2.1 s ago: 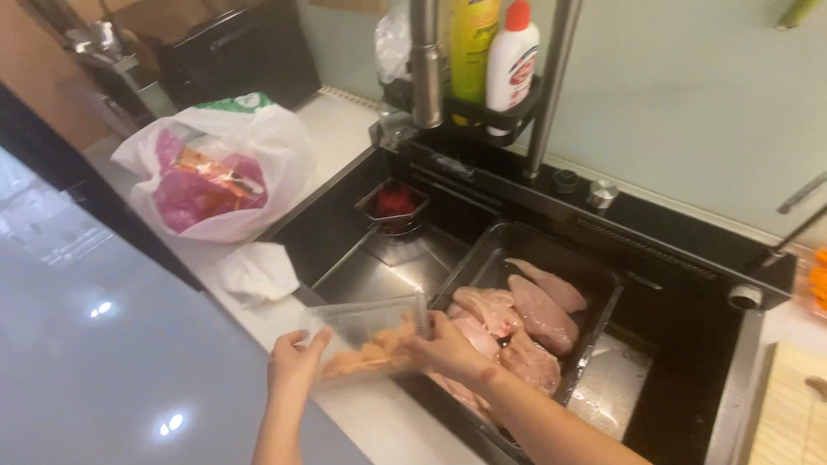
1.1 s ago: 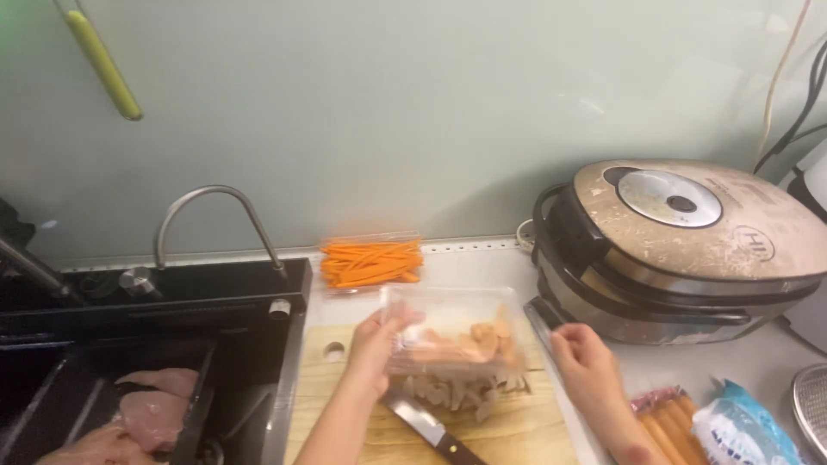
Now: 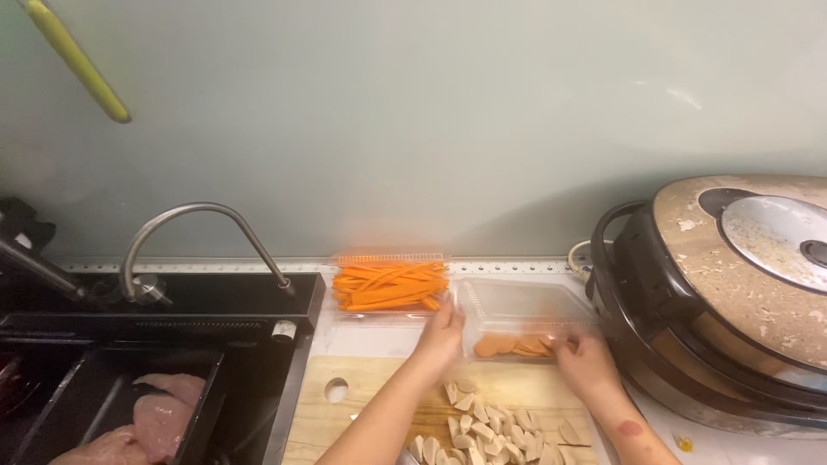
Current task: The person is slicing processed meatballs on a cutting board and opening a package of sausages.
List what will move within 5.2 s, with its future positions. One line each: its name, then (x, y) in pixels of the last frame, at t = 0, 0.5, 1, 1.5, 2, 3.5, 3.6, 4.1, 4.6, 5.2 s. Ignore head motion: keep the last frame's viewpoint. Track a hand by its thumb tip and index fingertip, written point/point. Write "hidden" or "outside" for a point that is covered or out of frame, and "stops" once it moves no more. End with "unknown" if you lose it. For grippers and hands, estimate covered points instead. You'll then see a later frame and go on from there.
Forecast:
round sausage slices: (517, 345) (514, 335) (497, 334) (518, 334) (509, 330) (529, 329) (500, 328) (521, 341) (535, 334) (535, 334)
pale meatball slices: (498, 433) (498, 433) (498, 433) (498, 433) (498, 433) (498, 433) (498, 433) (498, 433) (498, 433) (469, 433)
left hand: (462, 315)/(457, 299) (459, 291)/(424, 300) (475, 352)/(469, 332) (484, 355)/(476, 311) (483, 351)/(472, 320) (456, 333)/(447, 284) (455, 336)/(447, 283) (445, 336)/(444, 277) (449, 337)/(450, 292) (443, 358)/(456, 304)
right hand: (556, 337)/(558, 336) (549, 329)/(554, 318) (511, 332)/(517, 331) (509, 302)/(507, 284) (543, 330)/(533, 324) (509, 315)/(511, 317) (513, 320)/(519, 318) (517, 333)/(518, 335) (489, 343)/(485, 319) outside/(466, 427)

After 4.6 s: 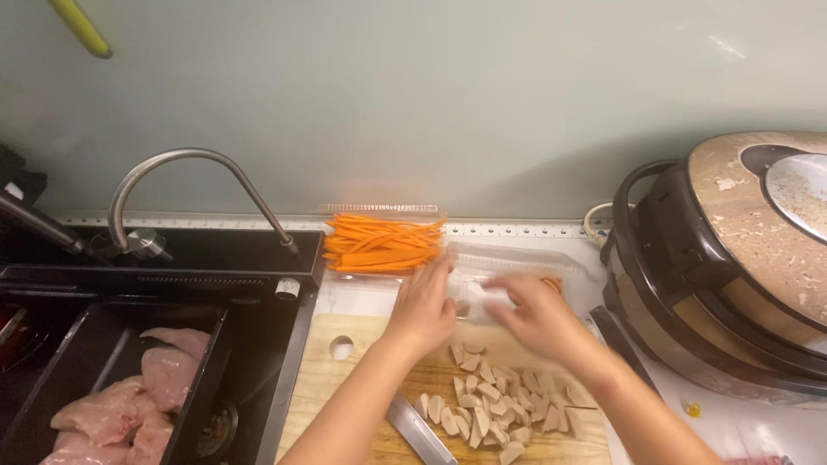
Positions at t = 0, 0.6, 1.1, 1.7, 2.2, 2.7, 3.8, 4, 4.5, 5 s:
pale meatball slices: (498, 403) (468, 400) (477, 347) (471, 288) (471, 288) (467, 288) (480, 290) stops
left hand: (447, 304)/(448, 258) (440, 324)/(454, 269) (434, 295)/(453, 256) (437, 277)/(451, 238) (452, 249)/(461, 217) (448, 262)/(450, 219) (439, 270)/(441, 225) (440, 266)/(441, 223) (459, 286)/(449, 237) (454, 274)/(460, 224)
right hand: (488, 309)/(484, 285) (477, 433)/(463, 391) (474, 348)/(471, 326) (519, 338)/(515, 308) (467, 404)/(462, 367) (468, 266)/(465, 266) (441, 385)/(432, 363) (454, 367)/(443, 347) (504, 269)/(496, 251) (493, 349)/(487, 311)

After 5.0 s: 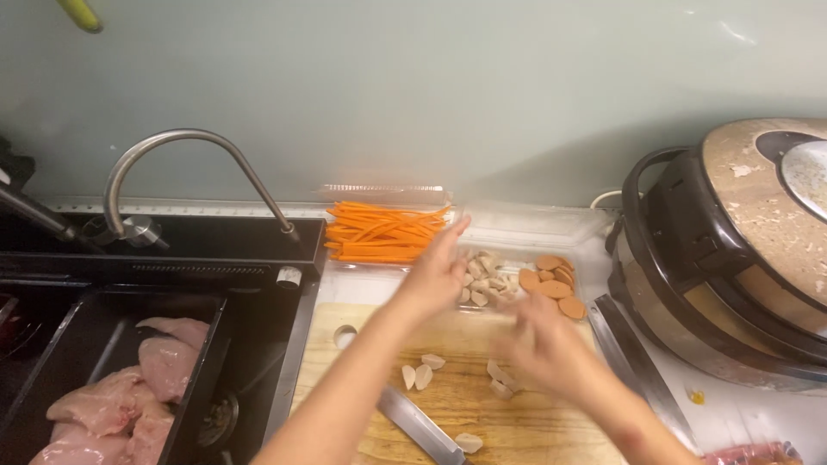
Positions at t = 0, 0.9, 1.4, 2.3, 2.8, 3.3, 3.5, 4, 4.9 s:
clear plastic clamshell container: (521, 266) (520, 273) (516, 270) (533, 293) stops
package of sausages: (752, 455) (752, 455) (752, 455) (752, 455) outside outside outside outside outside
left hand: (460, 266)/(467, 214) (439, 259)/(452, 217) (446, 265)/(458, 226) (475, 287)/(486, 248) (677, 443)/(687, 434) outside outside outside (680, 414)/(673, 406)
right hand: (499, 342)/(493, 304) (443, 358)/(430, 330) (479, 326)/(468, 315) (509, 324)/(494, 307) outside/(747, 437) outside outside outside/(773, 448) outside

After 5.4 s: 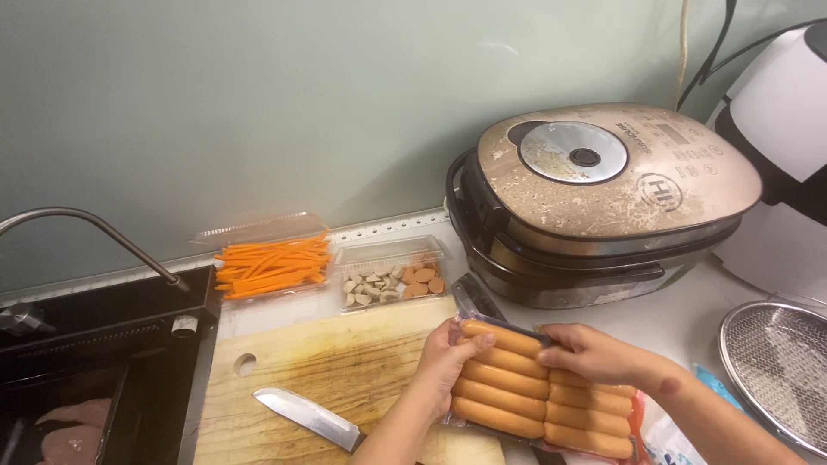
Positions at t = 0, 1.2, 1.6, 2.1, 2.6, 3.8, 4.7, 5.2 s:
package of sausages: (545, 391) (537, 389) (542, 385) (535, 395) (534, 391) (524, 384) (517, 373) (518, 374)
left hand: (493, 338)/(482, 328) (471, 324)/(468, 321) (481, 332)/(476, 328) (484, 329)/(483, 334) (484, 330)/(467, 324) (448, 336)/(455, 341) (442, 335)/(438, 328) (441, 337)/(437, 330)
right hand: (539, 357)/(536, 357) (514, 349)/(519, 355) (517, 343)/(524, 341) (513, 349)/(515, 354) (506, 349)/(517, 345) (487, 348)/(476, 330) (479, 341)/(474, 325) (479, 340)/(475, 325)

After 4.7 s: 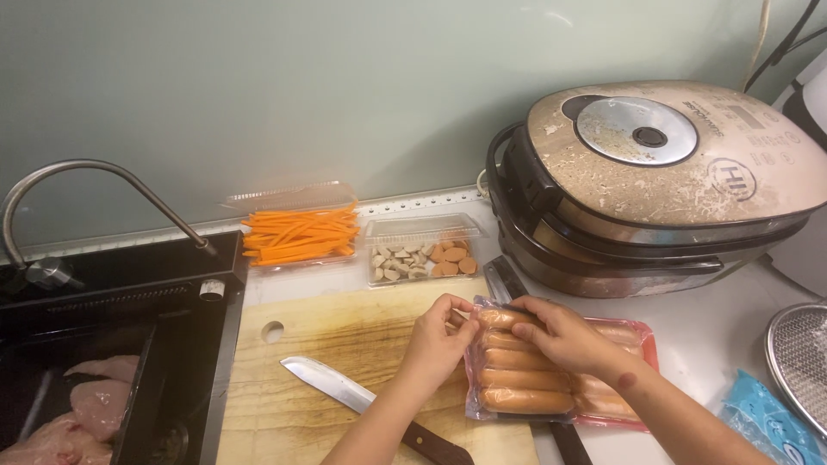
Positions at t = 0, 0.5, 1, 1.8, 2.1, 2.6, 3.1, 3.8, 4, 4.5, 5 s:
package of sausages: (562, 367) (563, 368) (566, 368) (367, 333) (304, 414) (351, 368) (343, 364) stops
pointed knife with wooden handle: (364, 403) (364, 403) (364, 403) (377, 419) (471, 367) (546, 362) (551, 395) (546, 394) (544, 395) (549, 393) (533, 392)
left hand: (477, 321)/(472, 314) (476, 324)/(471, 316) (492, 324)/(500, 330) (389, 253)/(421, 269) (383, 331)/(389, 335) (419, 390)/(415, 336) (432, 383)/(427, 344) (433, 376)/(426, 355) (433, 377)/(424, 355) (432, 373)/(422, 365) (431, 370)/(420, 364)
right hand: (515, 329)/(509, 313) (515, 329)/(510, 312) (500, 327)/(497, 296) (443, 435)/(430, 389) (504, 386)/(506, 373) (580, 384)/(594, 370) (594, 418)/(598, 400) (587, 418)/(590, 401) (579, 416)/(584, 401) (591, 415)/(595, 399) (575, 417)/(578, 401)

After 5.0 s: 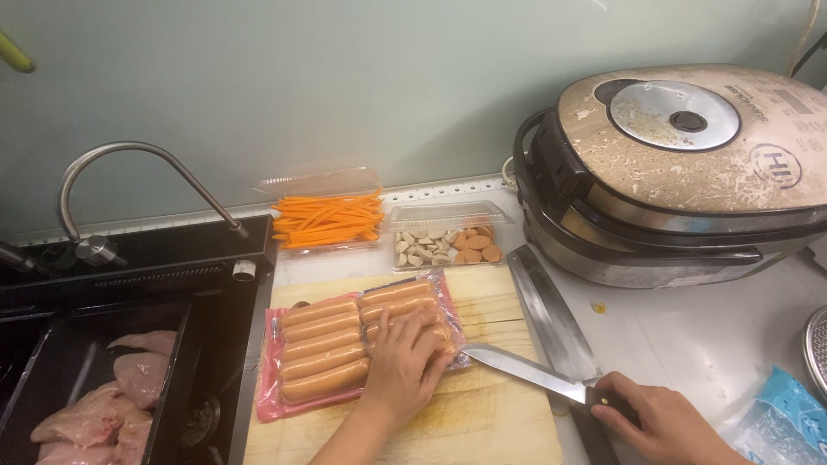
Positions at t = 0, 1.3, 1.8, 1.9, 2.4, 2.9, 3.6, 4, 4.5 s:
package of sausages: (360, 342) (347, 356) (341, 366) (342, 367) (342, 370) (345, 355) (346, 349) (339, 345) (352, 336)
pointed knife with wooden handle: (553, 380) (491, 380) (484, 382) (482, 380) (481, 369) (502, 351) (565, 342) (533, 316) (562, 346)
left hand: (449, 357)/(437, 350) (443, 344)/(439, 333) (440, 339)/(433, 329) (441, 336)/(432, 332) (439, 336)/(433, 326) (441, 336)/(435, 328) (418, 368)/(381, 316) (388, 372)/(347, 320) (364, 355)/(365, 327)
right hand: (595, 409)/(598, 394) (516, 428)/(536, 425) (503, 418)/(529, 423) (498, 416)/(524, 422) (497, 405)/(522, 409) (532, 390)/(554, 383) (588, 385)/(603, 385) (539, 359)/(561, 327) (445, 356)/(458, 342)

